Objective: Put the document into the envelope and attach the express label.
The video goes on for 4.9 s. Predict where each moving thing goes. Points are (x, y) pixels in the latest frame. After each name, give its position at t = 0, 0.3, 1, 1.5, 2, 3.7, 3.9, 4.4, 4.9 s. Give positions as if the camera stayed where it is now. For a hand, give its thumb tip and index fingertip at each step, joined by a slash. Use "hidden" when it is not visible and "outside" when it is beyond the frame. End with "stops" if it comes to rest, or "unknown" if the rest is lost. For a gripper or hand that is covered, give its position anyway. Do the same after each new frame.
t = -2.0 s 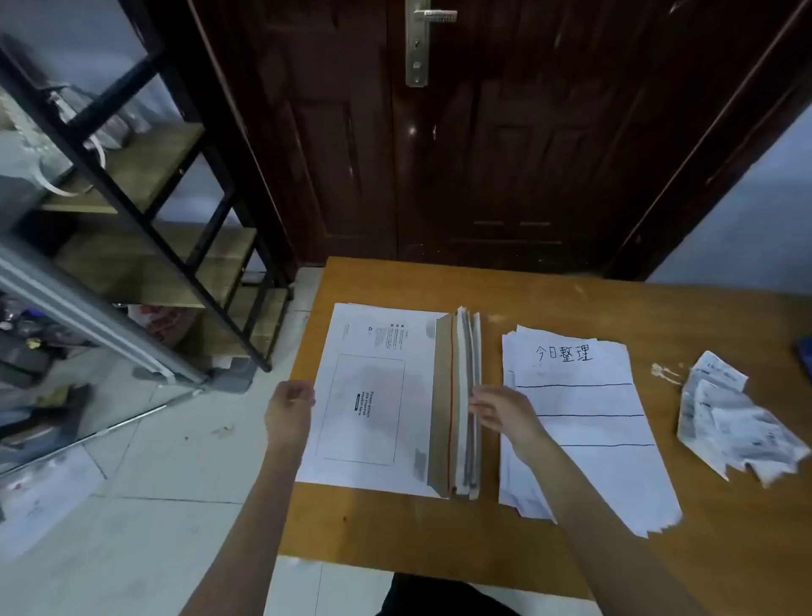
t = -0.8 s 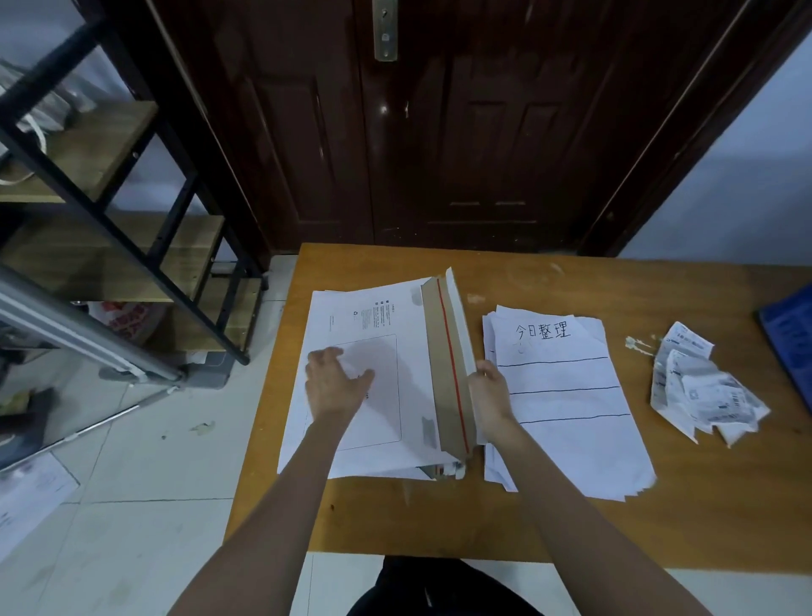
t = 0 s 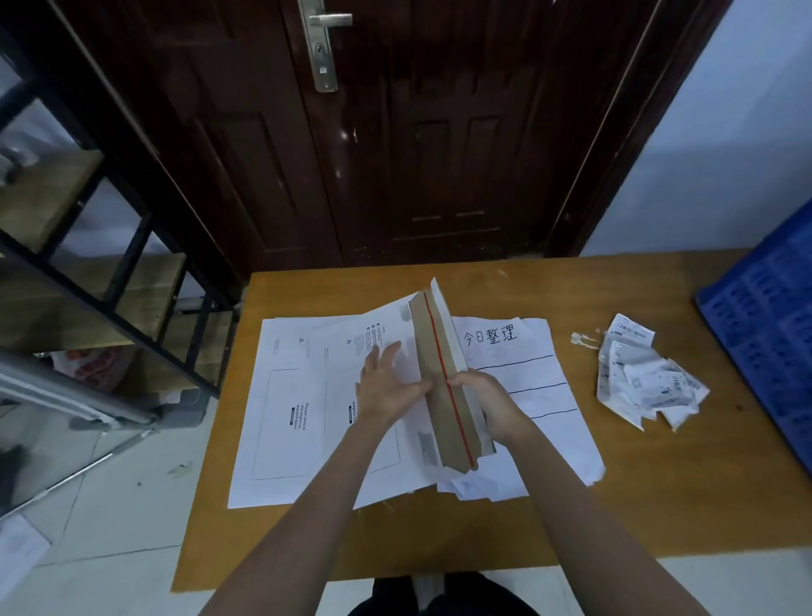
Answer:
white cardboard envelope: (393, 400) (414, 395) (410, 381) (406, 373) (416, 372) (414, 362) (410, 365) (404, 362) (413, 382)
left hand: (431, 377)/(396, 340) (446, 375)/(415, 340) (415, 346)/(428, 325) (397, 339)/(416, 315) (412, 345)/(438, 327) (406, 330)/(426, 309) (400, 334)/(423, 314) (381, 319)/(399, 302) (395, 330)/(414, 314)
right hand: (448, 380)/(438, 379) (462, 369)/(452, 373) (484, 387)/(496, 363) (425, 420)/(422, 429) unknown

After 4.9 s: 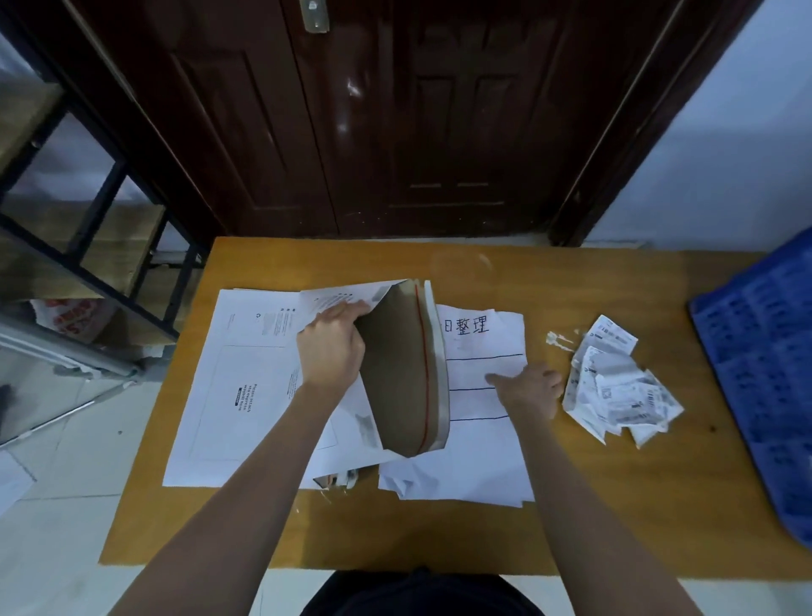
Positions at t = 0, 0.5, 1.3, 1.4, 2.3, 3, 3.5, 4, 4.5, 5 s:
white cardboard envelope: (355, 378) (355, 380) (317, 383) (317, 383) (310, 389) (317, 389) (319, 391) (320, 390) (322, 391) (329, 386)
handwritten sheet with three lines: (472, 404) (473, 402) (469, 376) (463, 374) (436, 362) (422, 347) (414, 355) (410, 364) (416, 357) (404, 360)
left hand: (339, 322)/(364, 305) (344, 322)/(365, 308) (312, 329)/(329, 312) (314, 332)/(332, 313) (320, 331)/(335, 306) (326, 333)/(333, 304) (327, 334)/(335, 301) (327, 332)/(334, 296) (330, 331)/(334, 295) (338, 321)/(339, 289)
right hand: (487, 377)/(536, 373) (530, 397)/(531, 387) (550, 340)/(542, 350) (536, 336)/(536, 347) (496, 308)/(495, 315) (480, 304)/(478, 288) (463, 326)/(461, 319) (454, 335)/(453, 334) (447, 339)/(459, 310) (424, 344)/(433, 326)

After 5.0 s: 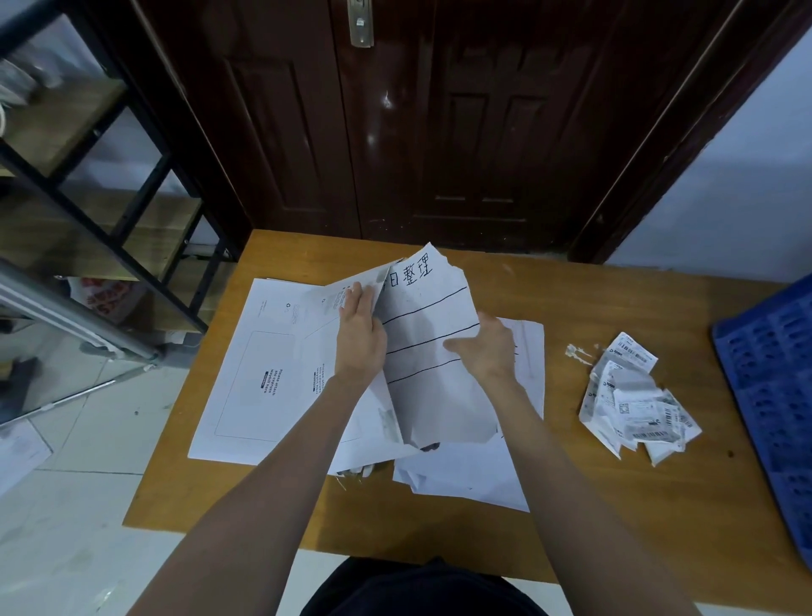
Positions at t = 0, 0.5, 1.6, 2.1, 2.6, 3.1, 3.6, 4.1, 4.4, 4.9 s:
white cardboard envelope: (353, 375) (385, 370) (393, 370) (387, 348) (419, 370) (423, 379) (436, 395) (435, 408) stops
handwritten sheet with three lines: (429, 353) (426, 361) (424, 344) (416, 340) hidden hidden hidden hidden hidden hidden
left hand: (367, 313)/(369, 284) (388, 315)/(394, 284) (404, 314)/(407, 282) (377, 297)/(368, 267) (418, 311)/(410, 268) (392, 361)/(385, 308) (408, 377)/(403, 322) (391, 370)/(394, 346) (392, 368)/(390, 346) (373, 361)/(329, 334)
right hand: (448, 341)/(457, 325) (427, 360)/(426, 347) (414, 375)/(418, 369) (477, 331)/(496, 312) (473, 298)/(461, 275) (455, 332)/(437, 285) (481, 363)/(479, 343) (485, 366)/(491, 353) (483, 365)/(496, 357) (471, 348)/(466, 317)

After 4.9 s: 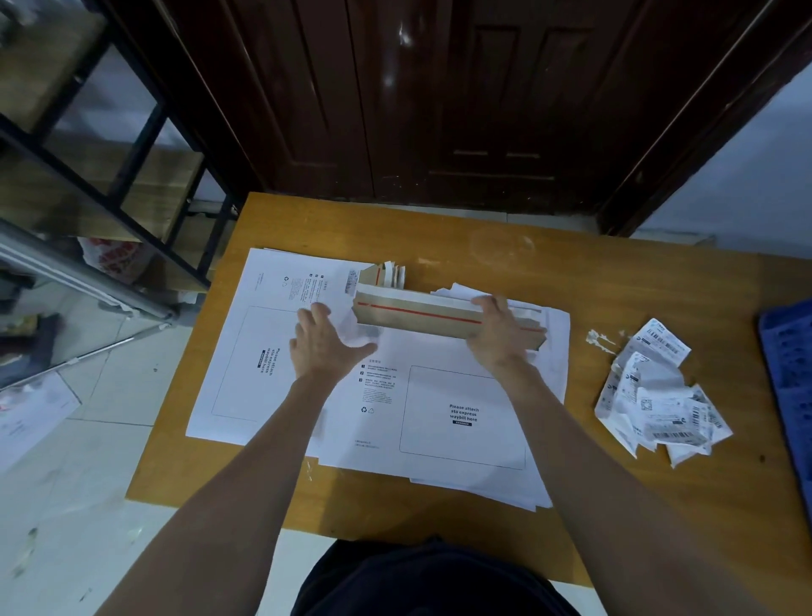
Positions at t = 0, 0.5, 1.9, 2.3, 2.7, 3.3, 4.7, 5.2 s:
white cardboard envelope: (438, 394) (443, 402) (468, 418) (468, 417) (467, 417) (463, 416) (462, 421) (464, 424)
left hand: (373, 345)/(326, 315) (376, 359)/(361, 348) (385, 344)/(364, 355) (384, 343)/(362, 342) (380, 370)/(387, 340) (440, 332)/(448, 318) (525, 403)/(537, 367) (591, 379)/(593, 386)
right hand: (480, 334)/(477, 298) (442, 347)/(427, 321) (412, 383)/(399, 341) (411, 384)/(397, 342) (415, 384)/(396, 344) (522, 355)/(503, 336) (540, 408)/(549, 369) (653, 429)/(662, 408)

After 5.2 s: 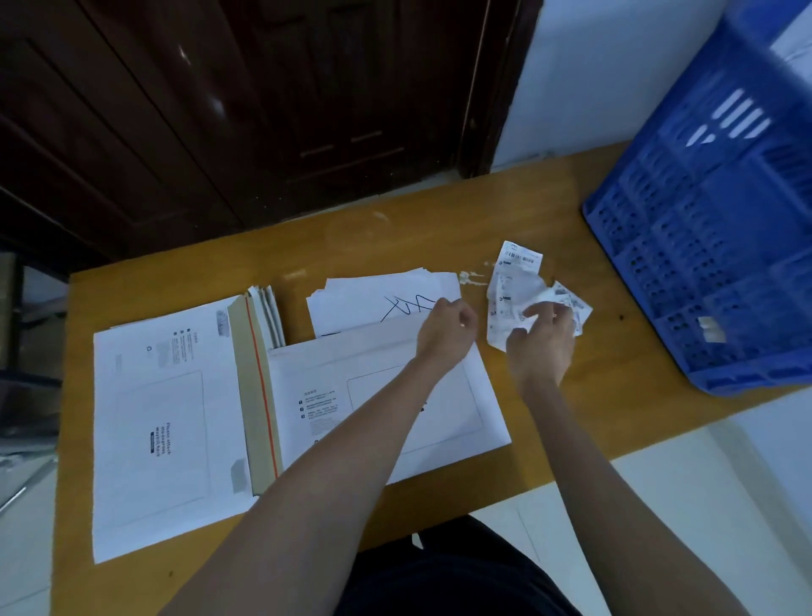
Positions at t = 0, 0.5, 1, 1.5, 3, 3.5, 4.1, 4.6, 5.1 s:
express barcode label: (543, 305) (536, 322) (489, 326) (470, 320) (486, 329) (462, 416) (424, 354) (408, 367) (414, 383)
white label backing paper: hidden hidden hidden hidden (418, 336) (509, 321) (516, 363) stops
left hand: (468, 315)/(473, 320) (507, 340)/(506, 332) (467, 327)/(461, 326) (471, 332)/(461, 323) (407, 334)/(380, 325) (486, 300)/(493, 293) (406, 332)/(413, 348) (380, 383)/(393, 362) (385, 380)/(382, 378)
right hand: (530, 334)/(531, 314) (554, 336)/(557, 332) (515, 334)/(512, 316) (473, 323)/(479, 326) (493, 322)/(496, 320) (454, 396)/(448, 409) (416, 357)/(419, 355) (424, 349)/(424, 349) (422, 377)/(427, 379)

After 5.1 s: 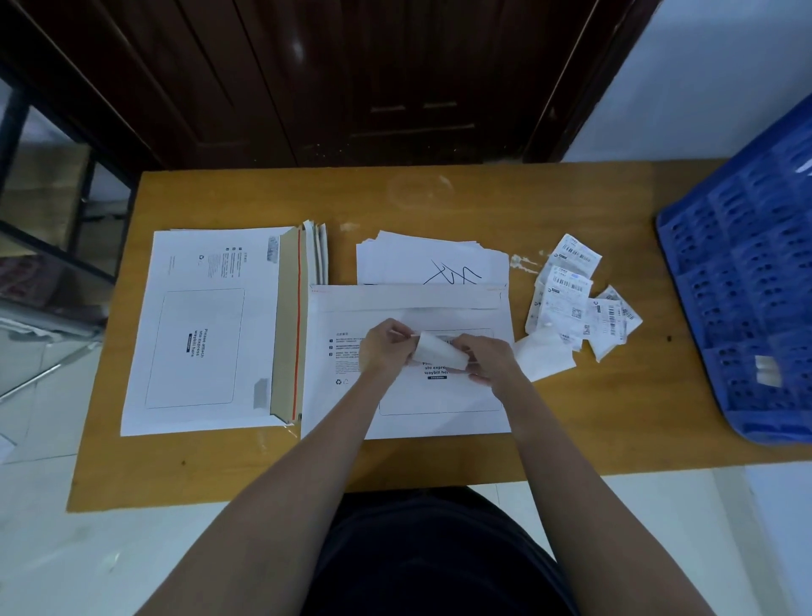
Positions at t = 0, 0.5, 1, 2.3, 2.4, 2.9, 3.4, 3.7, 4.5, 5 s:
express barcode label: (440, 352) (441, 350) (438, 348) (439, 347) (442, 345) (439, 345) (439, 359) (440, 360) (439, 369) (440, 369)
left hand: (414, 341)/(412, 337) (417, 331)/(414, 336) (415, 333)/(415, 339) (419, 333)/(409, 339) (419, 334)/(406, 340) (415, 337)/(402, 330) (422, 352)/(403, 328) (428, 347)/(407, 355) (433, 410)/(398, 392) (430, 410)/(394, 396)
right hand: (451, 346)/(456, 349) (454, 337)/(458, 354) (451, 330)/(459, 349) (444, 329)/(466, 351) (459, 334)/(468, 352) (458, 330)/(465, 348) (449, 373)/(465, 378) (442, 382)/(469, 377) (442, 414)/(475, 376) (451, 413)/(477, 383)

